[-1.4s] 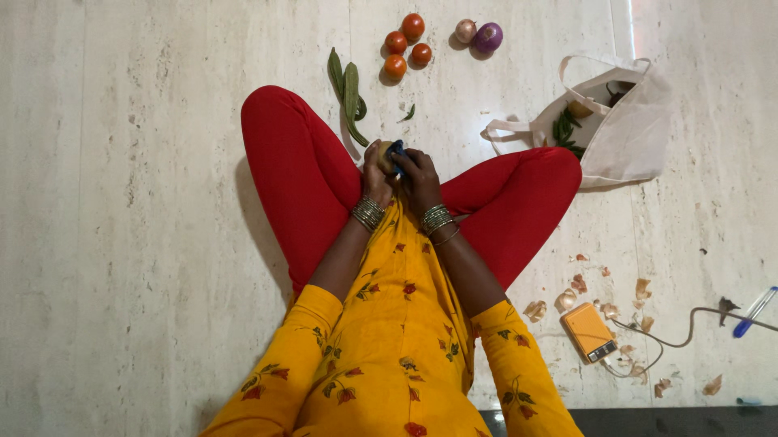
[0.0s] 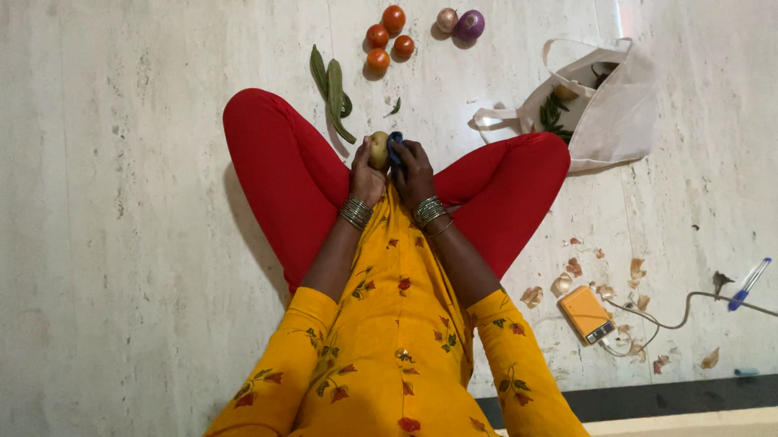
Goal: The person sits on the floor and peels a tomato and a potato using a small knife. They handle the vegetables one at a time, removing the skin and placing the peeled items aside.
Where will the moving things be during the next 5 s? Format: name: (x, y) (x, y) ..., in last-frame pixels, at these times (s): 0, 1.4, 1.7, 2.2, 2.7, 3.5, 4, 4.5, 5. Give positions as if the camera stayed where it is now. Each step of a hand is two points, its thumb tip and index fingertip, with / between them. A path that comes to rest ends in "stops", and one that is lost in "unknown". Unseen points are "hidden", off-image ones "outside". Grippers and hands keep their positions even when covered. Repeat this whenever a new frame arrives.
yellow-brown potato: (378, 149) (383, 150) (377, 150) (382, 147) (390, 145) (389, 160) (386, 157) (381, 147) (379, 141)
small dark blue cloth: (395, 149) (395, 144) (396, 149) (411, 145) (386, 151) (402, 149) (402, 149) (394, 150) (386, 157)
left hand: (364, 141)/(376, 136) (383, 146)/(380, 133) (376, 144)/(372, 130) (372, 149)/(375, 131) (378, 140)/(383, 130) (384, 148)/(391, 139) (379, 149)/(385, 138) (373, 141)/(372, 131) (371, 137)/(364, 133)
right hand: (396, 163)/(394, 141) (405, 159)/(396, 144) (404, 161)/(397, 146) (418, 150)/(415, 133) (390, 169)/(384, 149) (410, 158)/(402, 139) (410, 152)/(405, 137) (399, 164)/(391, 143) (387, 171)/(382, 152)

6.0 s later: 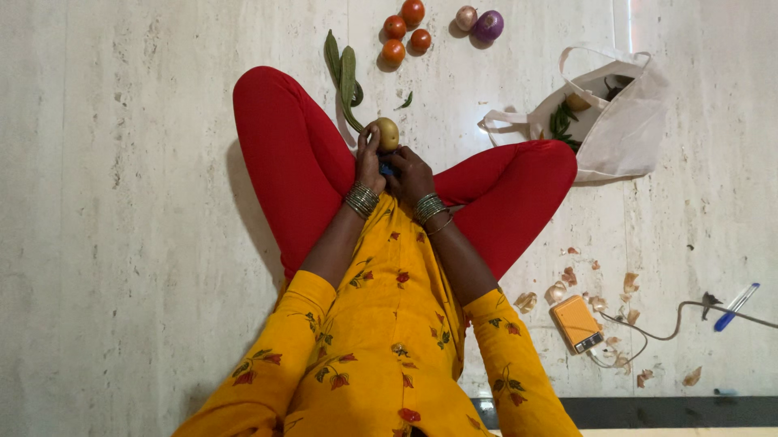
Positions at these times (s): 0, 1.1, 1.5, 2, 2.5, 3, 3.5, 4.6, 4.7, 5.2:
small dark blue cloth: (387, 166) (408, 146) (412, 147) (391, 156) (410, 145) (387, 154) (409, 144) stops
left hand: (373, 128)/(375, 123) (379, 130)/(391, 134) (374, 128)/(391, 134) (371, 129)/(392, 135) (376, 126)/(391, 132) (374, 127)/(384, 128) stops
right hand: (387, 173)/(384, 155) (410, 158)/(404, 134) (417, 156)/(410, 130) (396, 165)/(389, 142) (420, 157)/(409, 131) (391, 168)/(382, 148) (417, 158)/(407, 131) (400, 163)/(400, 135) (407, 160)/(405, 133) (408, 155)/(406, 133)

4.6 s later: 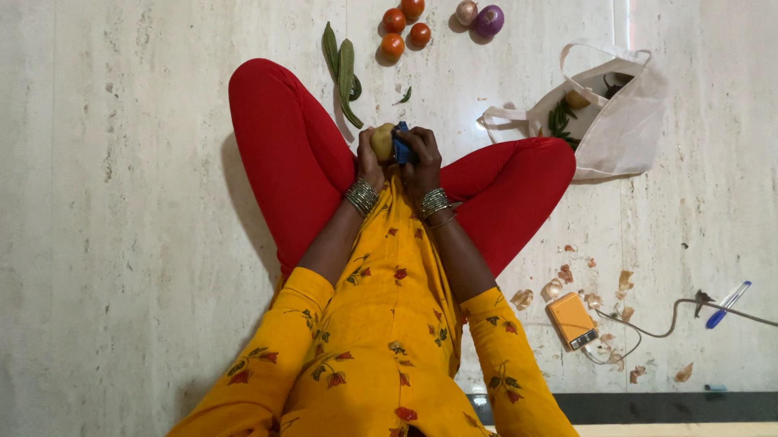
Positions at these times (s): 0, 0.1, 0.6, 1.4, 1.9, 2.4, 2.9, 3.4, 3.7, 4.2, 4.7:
yellow-brown potato: (383, 142) (385, 145) (382, 140) (528, 62) (561, 66) (561, 63) (576, 36) (544, 70) (538, 72) (537, 81) (510, 93)
small dark blue cloth: (401, 144) (408, 144) (405, 144) (513, 89) (544, 95) (545, 93) (558, 72) (530, 98) (521, 99) (519, 106) (499, 119)
left hand: (368, 129)/(383, 130) (370, 128)/(384, 131) (365, 127)/(383, 128) (482, 249)/(518, 260) (503, 264)/(526, 290) (504, 259)/(539, 286) (504, 289)/(518, 320) (488, 284)/(509, 302) (490, 268)/(527, 296) (470, 309)/(480, 301) (458, 298)/(470, 292)
right hand: (399, 161)/(400, 133) (406, 157)/(405, 130) (407, 153)/(406, 130) (547, 51)/(535, 58) (584, 54)/(579, 58) (579, 52)/(578, 64) (596, 32)/(594, 27) (562, 58)/(558, 60) (559, 62)/(552, 63) (559, 71)/(542, 77) (528, 83)/(521, 84)

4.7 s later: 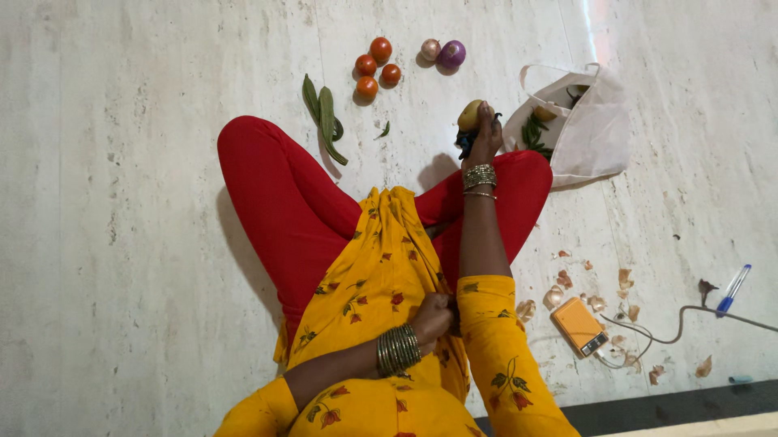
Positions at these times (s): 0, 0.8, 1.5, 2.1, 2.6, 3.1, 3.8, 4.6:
yellow-brown potato: (472, 117) (481, 120) (472, 129) (468, 131) (464, 136) (459, 139) (385, 176) (369, 181)
small dark blue cloth: (466, 141) (474, 144) (467, 151) (464, 153) (460, 157) (456, 161) (394, 175) (383, 184)
left hand: (450, 319)/(462, 311) (474, 336)/(483, 331) (468, 327)/(476, 320) (462, 323)/(462, 327) (466, 327)/(466, 327) (461, 314)/(460, 308) (374, 169)/(384, 169) (357, 167)/(368, 168)
right hand: (485, 106)/(481, 108) (496, 112)/(492, 112) (482, 118)/(482, 121) (478, 123)/(480, 123) (471, 127)/(476, 126) (463, 130)/(471, 126) (379, 182)/(392, 157) (384, 191)/(379, 172)

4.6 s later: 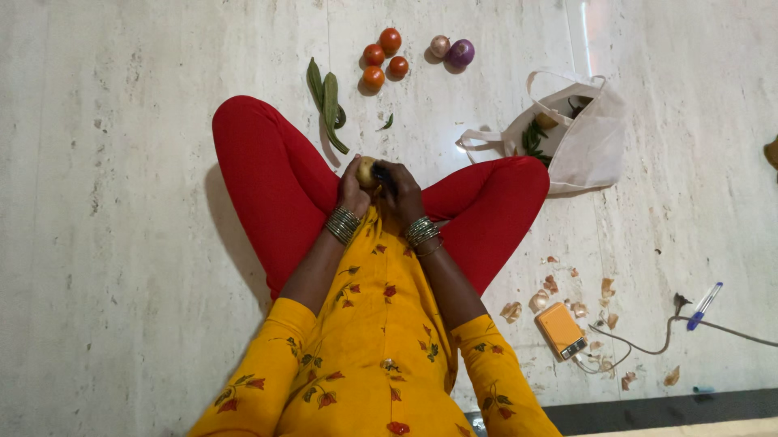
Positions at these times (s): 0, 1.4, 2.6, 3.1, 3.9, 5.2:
small dark blue cloth: (384, 177) (400, 167) (394, 172) (400, 169) (386, 160) (388, 174)
left hand: (356, 157)/(367, 159) (369, 160)/(377, 159) (369, 162)/(375, 155) (370, 164)/(381, 162) (368, 160)/(367, 150) (351, 158)/(363, 154)
right hand: (384, 184)/(381, 165) (397, 166)/(398, 156) (391, 173)/(391, 160) (396, 163)/(394, 160) (379, 177)/(380, 162) (387, 167)/(387, 162)

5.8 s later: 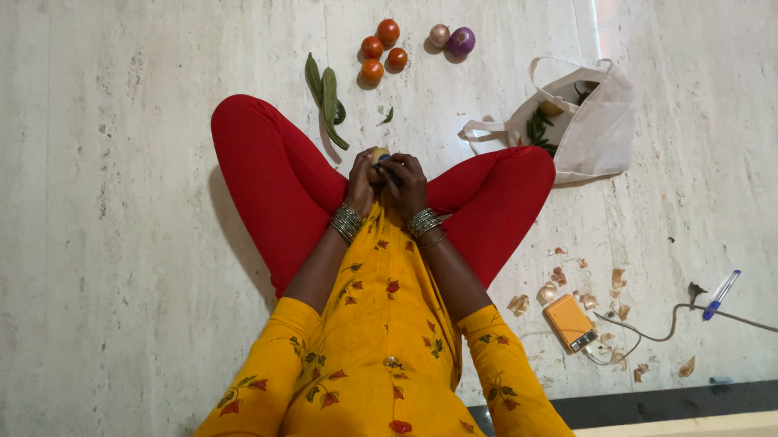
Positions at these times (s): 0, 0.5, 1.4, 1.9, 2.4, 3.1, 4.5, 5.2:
yellow-brown potato: (378, 161) (380, 171) (377, 172) (377, 170) (368, 161) (381, 175) stops
small dark blue cloth: (385, 163) (406, 167) (390, 159) (406, 165) (379, 168) (406, 169) stops
right hand: (383, 171)/(384, 162) (397, 158)/(397, 154) (388, 167)/(388, 158) (395, 156)/(401, 155) (375, 180)/(378, 171) (394, 162)/(399, 159) (394, 164)/(398, 162) (393, 162)/(393, 161)

